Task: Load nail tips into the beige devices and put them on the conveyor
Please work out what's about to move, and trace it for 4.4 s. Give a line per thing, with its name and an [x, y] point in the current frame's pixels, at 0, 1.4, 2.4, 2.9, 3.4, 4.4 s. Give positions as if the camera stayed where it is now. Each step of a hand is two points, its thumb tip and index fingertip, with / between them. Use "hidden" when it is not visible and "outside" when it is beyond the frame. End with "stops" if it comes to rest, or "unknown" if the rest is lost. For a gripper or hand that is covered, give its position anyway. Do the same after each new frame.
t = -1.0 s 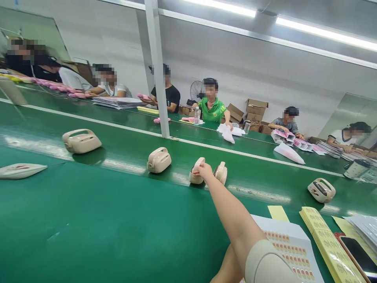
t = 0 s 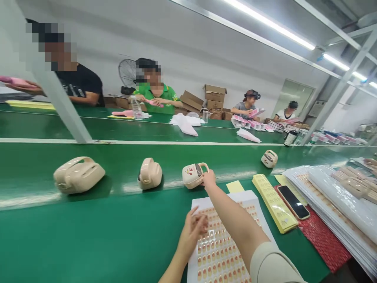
beige device with handle: [193, 175] hidden [235, 245] [234, 244] [223, 253] outside
right hand: [201, 169]/[203, 170] [287, 217]/[288, 219] [241, 238]/[242, 240] [239, 236]/[239, 238] [280, 208]/[279, 211] outside/[275, 278]

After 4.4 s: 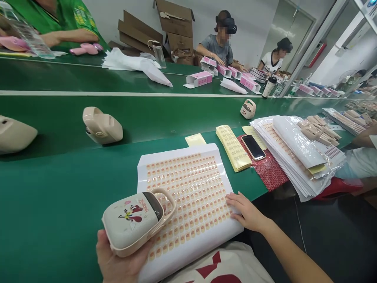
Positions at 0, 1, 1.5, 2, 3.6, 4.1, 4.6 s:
beige device with handle: [135, 221] [173, 202] [173, 200] [174, 202] hidden hidden [199, 202]
left hand: [99, 223]/[129, 205] [153, 207]/[161, 192] [156, 205]/[167, 190] [159, 208]/[178, 181] unknown
right hand: [232, 216]/[224, 203] [191, 197]/[194, 202] [191, 195]/[189, 201] [182, 200]/[192, 181] [218, 203]/[220, 200] [183, 218]/[194, 209] [197, 189]/[201, 186]

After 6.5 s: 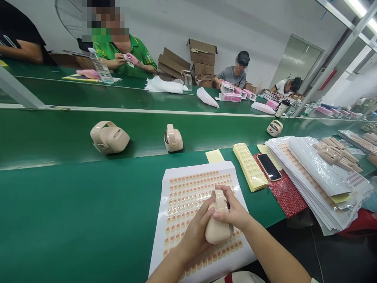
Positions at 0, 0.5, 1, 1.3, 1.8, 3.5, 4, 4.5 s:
beige device with handle: [173, 139] [173, 139] [173, 139] [173, 139] [173, 139] [173, 139] [204, 126] [214, 128]
beige device with handle: [219, 220] [220, 221] [204, 227] [184, 207] [107, 233] [90, 134] stops
beige device with handle: [110, 138] [110, 138] [110, 138] [110, 138] [110, 138] [110, 138] [110, 138] [139, 130]
left hand: [220, 230]/[214, 209] [220, 230]/[215, 209] [188, 246]/[190, 196] [187, 235]/[183, 217] [127, 237]/[94, 230] [183, 152]/[168, 138] [208, 139]/[197, 131] [151, 129]/[130, 116]
right hand: [212, 217]/[215, 190] [223, 193]/[215, 189] [224, 202]/[227, 205] [184, 214]/[192, 207] outside/[104, 246] unknown

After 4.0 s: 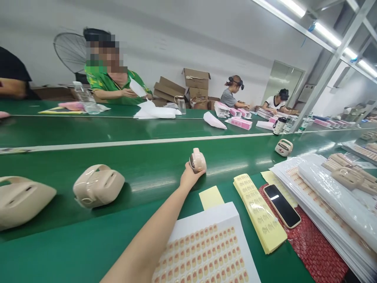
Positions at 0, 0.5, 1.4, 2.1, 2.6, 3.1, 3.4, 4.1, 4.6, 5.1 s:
beige device with handle: [198, 161] [210, 166] stops
beige device with handle: [98, 186] [111, 178] [147, 264] outside outside outside outside outside outside outside
left hand: [204, 171]/[190, 163] [126, 174]/[97, 162] outside outside outside outside outside/[174, 274] outside/[164, 273] outside/[162, 278] outside

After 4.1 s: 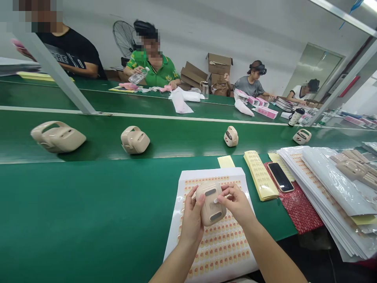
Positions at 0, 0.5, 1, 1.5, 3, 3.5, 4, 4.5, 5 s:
beige device with handle: [210, 204] [210, 202] [193, 202] [176, 210] [201, 218] [201, 222] [199, 220] [194, 220] [193, 223]
left hand: [202, 193]/[197, 187] [202, 192]/[196, 188] [174, 207]/[182, 190] [158, 206]/[176, 194] [187, 222]/[202, 205] [189, 223]/[206, 202] [185, 220]/[206, 202] [181, 226]/[185, 207] [201, 249]/[177, 208]
right hand: [217, 198]/[219, 200] [217, 200]/[215, 201] [272, 183]/[271, 185] [262, 201]/[260, 192] [216, 217]/[217, 221] [216, 210]/[217, 205] [246, 252]/[243, 233] [247, 257]/[243, 256] [249, 252]/[250, 258]

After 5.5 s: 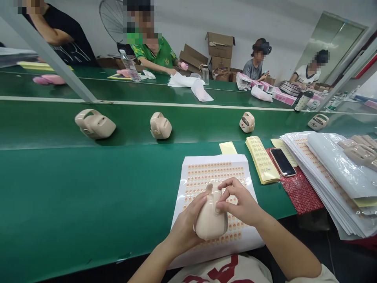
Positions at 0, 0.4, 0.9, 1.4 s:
left hand: [211, 233]/[208, 199] [213, 226]/[206, 197] [212, 224]/[205, 193] [213, 222]/[209, 200]
right hand: [214, 205]/[218, 206] [216, 206]/[220, 209] [220, 211]/[214, 198] [215, 208]/[212, 184]

